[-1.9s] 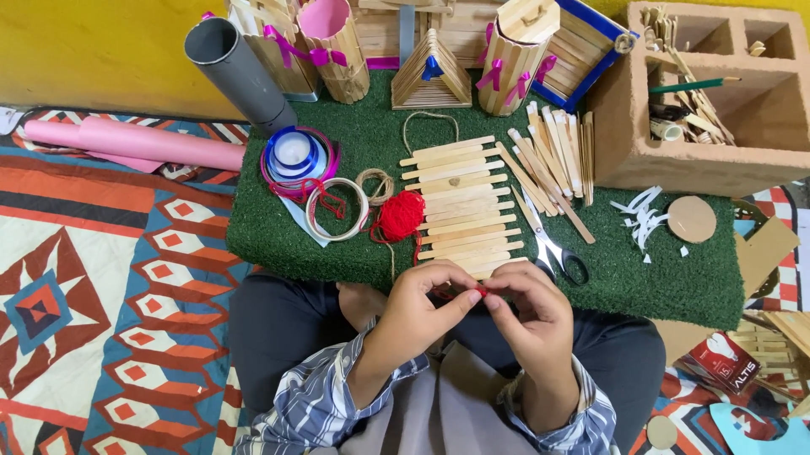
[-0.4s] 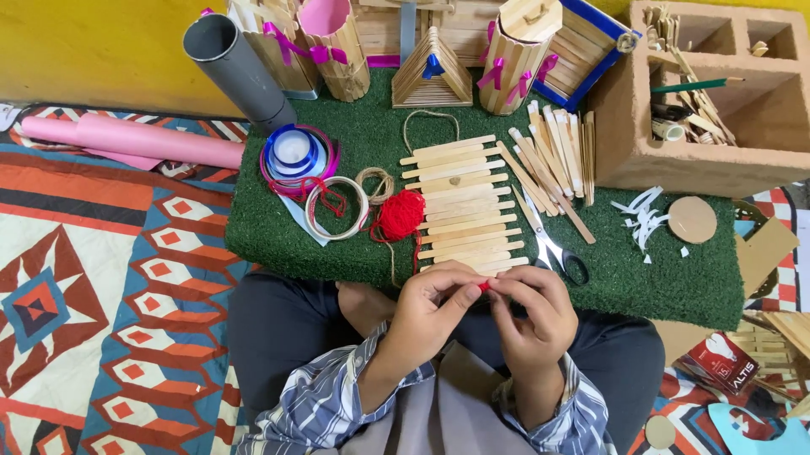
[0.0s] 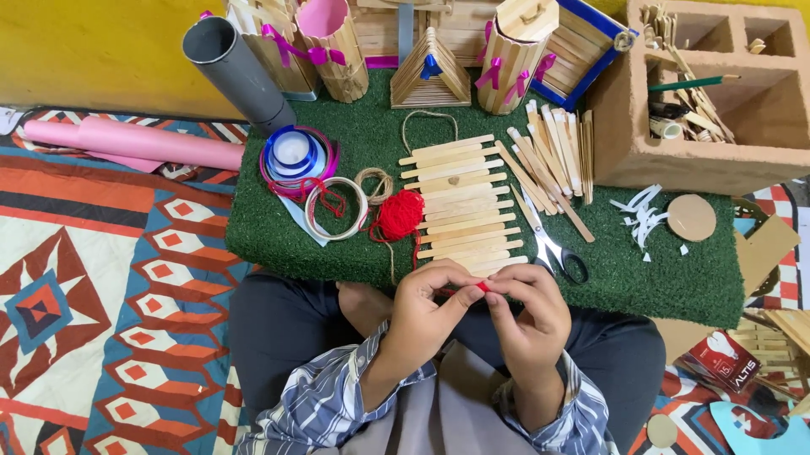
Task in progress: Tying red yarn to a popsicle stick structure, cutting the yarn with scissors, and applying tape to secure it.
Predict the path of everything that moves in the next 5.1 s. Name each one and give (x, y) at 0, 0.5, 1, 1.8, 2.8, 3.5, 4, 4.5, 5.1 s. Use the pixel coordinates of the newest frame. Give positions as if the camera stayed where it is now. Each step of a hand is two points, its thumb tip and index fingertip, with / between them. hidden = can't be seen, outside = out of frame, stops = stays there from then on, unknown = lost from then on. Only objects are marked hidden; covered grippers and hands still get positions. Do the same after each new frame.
small red yarn bundle: (482, 287) (487, 294) (484, 286) (482, 289) (466, 276) (478, 292) (475, 292) (478, 288) (485, 288)
left hand: (480, 292)/(479, 290) (482, 299)/(478, 297) (477, 295)/(477, 287) (474, 289)/(480, 278) (471, 278)/(470, 278) (465, 303)/(465, 296) (469, 299)/(469, 293) (482, 284)/(477, 282) (479, 285)/(480, 286)
right hand: (483, 295)/(488, 287) (484, 299)/(486, 298) (483, 289)/(483, 285) (486, 288)/(481, 286) (461, 298)/(465, 275) (482, 296)/(487, 284) (478, 296)/(478, 285) (476, 289)/(474, 281) (484, 290)/(482, 285)

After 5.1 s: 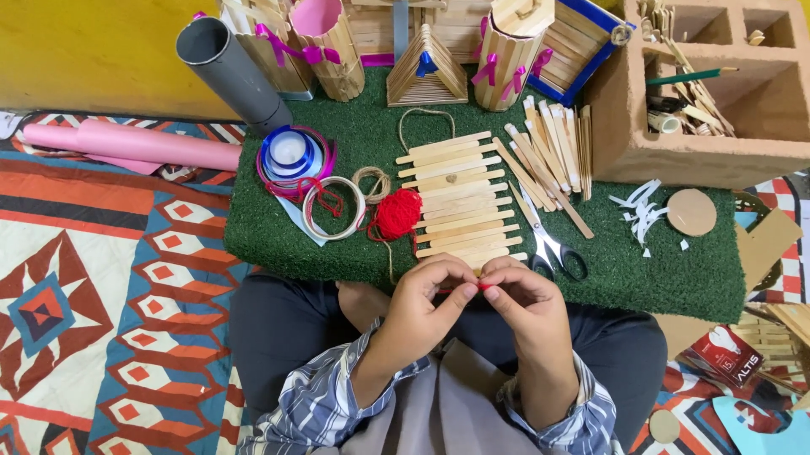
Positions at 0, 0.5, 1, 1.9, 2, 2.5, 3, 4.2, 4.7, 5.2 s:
small red yarn bundle: (485, 287) (484, 286) (489, 285) (465, 272) (463, 273) (455, 285) (420, 291) (445, 305) (458, 302) (470, 299)
flat popsicle stick panel with twine loop: (459, 203) (459, 203) (459, 203) (459, 203) (459, 203) (459, 203) (463, 207) (473, 193) stops
left hand: (478, 284)/(479, 284) (477, 287)/(482, 283) (486, 292)/(483, 281) (461, 276)/(458, 276) (459, 277)/(459, 275) (448, 285)/(452, 286) (413, 288)/(411, 282) (432, 310)/(432, 304) (445, 306)/(447, 302) (458, 306)/(462, 305)
right hand: (483, 289)/(481, 284) (483, 288)/(484, 281) (484, 286)/(486, 276) (451, 300)/(455, 287) (451, 299)/(451, 292) (468, 296)/(470, 283) (428, 316)/(427, 300) (440, 318)/(438, 291) (479, 304)/(477, 299) (473, 300)/(491, 284)

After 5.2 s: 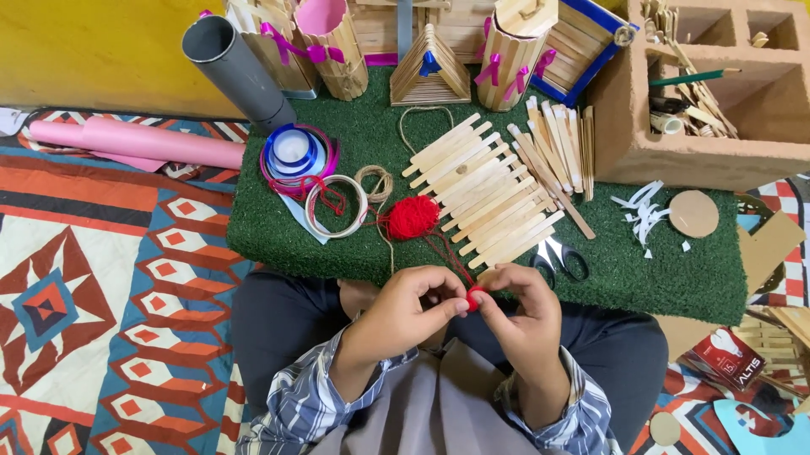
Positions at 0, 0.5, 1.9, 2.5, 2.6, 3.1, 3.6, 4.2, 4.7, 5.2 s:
small red yarn bundle: (473, 300) (474, 288) (487, 277) (485, 275) (485, 275) (486, 278) (490, 280) (488, 285) (484, 281) (460, 269)
left hand: (461, 307)/(465, 305) (470, 297)/(468, 293) (481, 288)/(478, 281) (476, 286)/(475, 279) (475, 286)/(475, 277) (477, 286)/(476, 277) (481, 290)/(478, 282) (487, 293)/(481, 278) (478, 289)/(478, 280) (455, 275)/(457, 265)
right hand: (476, 301)/(495, 285) (472, 309)/(470, 287) (487, 285)/(488, 278) (485, 285)/(488, 281) (486, 284)/(489, 282) (486, 288)/(488, 279) (490, 285)/(490, 281) (488, 287)/(489, 281) (486, 288)/(492, 284) (457, 300)/(464, 268)

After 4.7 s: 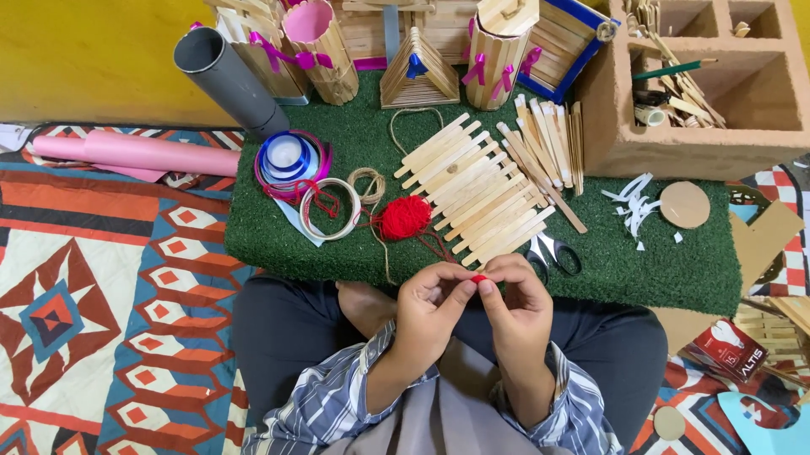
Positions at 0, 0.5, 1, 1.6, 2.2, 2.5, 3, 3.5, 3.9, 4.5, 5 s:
small red yarn bundle: (478, 279) (454, 268) (457, 285) (463, 287) (470, 285) (473, 284) (472, 283) (475, 279) (472, 274) (475, 277) (478, 283)
left hand: (472, 288)/(472, 279) (449, 274)/(451, 264) (452, 292)/(450, 284) (457, 291)/(459, 286) (460, 295)/(458, 285) (461, 297)/(464, 285) (461, 290)/(463, 280) (465, 287)/(469, 275) (464, 289)/(473, 255) (468, 279)/(472, 273) (468, 277)/(478, 269)
right hand: (480, 286)/(486, 282) (452, 299)/(459, 267) (467, 282)/(465, 278) (477, 279)/(460, 271) (476, 300)/(483, 270) (479, 293)/(485, 275) (473, 298)/(484, 280) (478, 293)/(485, 281) (475, 291)/(478, 280) (474, 279)/(486, 265) (475, 287)/(478, 282)

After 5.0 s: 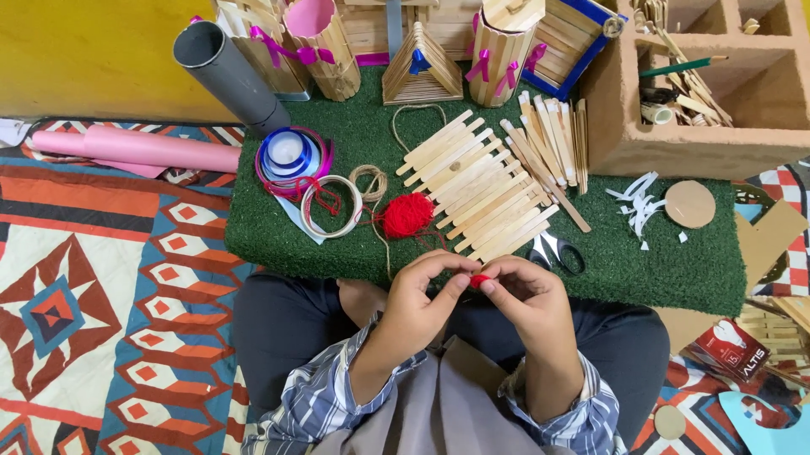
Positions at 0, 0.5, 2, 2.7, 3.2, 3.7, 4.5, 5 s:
small red yarn bundle: (480, 281) (483, 278) (477, 282) (475, 288) (471, 288) (463, 292) (400, 250) (396, 239)
left hand: (470, 274)/(479, 267) (477, 283)/(479, 275) (467, 292)/(472, 282) (472, 286)/(473, 286) (463, 283)/(471, 285) (464, 296)/(462, 290) (405, 254)/(399, 256) (398, 244)/(398, 246)
right hand: (476, 285)/(479, 280) (481, 279)/(481, 277) (481, 288)/(481, 283) (463, 299)/(474, 286) (474, 288)/(476, 282) (466, 293)/(470, 291) (410, 258)/(406, 260) (403, 246)/(402, 250)

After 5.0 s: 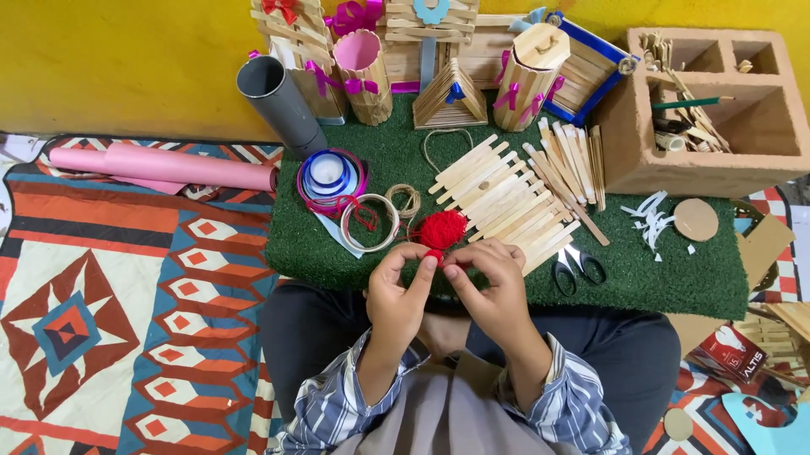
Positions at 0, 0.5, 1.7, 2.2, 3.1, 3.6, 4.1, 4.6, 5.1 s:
small red yarn bundle: (434, 255) (414, 243) (414, 238) (415, 243) (425, 246) (422, 245) (410, 240) (426, 316) (399, 298)
black-handled scissors: (567, 253) (567, 253) (448, 322) (428, 286) (437, 284) (437, 286) (440, 302) (474, 340) (495, 319)
left hand: (436, 260)/(434, 261) (413, 246)/(413, 246) (411, 246)/(414, 244) (413, 252)/(416, 253) (428, 249)/(429, 257) (423, 246)/(425, 252) (411, 244)/(411, 247) (427, 321)/(417, 319) (397, 302)/(393, 300)
right hand: (444, 261)/(442, 265) (492, 249)/(496, 237) (440, 366)/(432, 334) (411, 319)/(407, 282) (412, 311)/(426, 290) (413, 311)/(429, 295) (449, 324)/(422, 314) (486, 392)/(474, 340) (497, 346)/(511, 302)

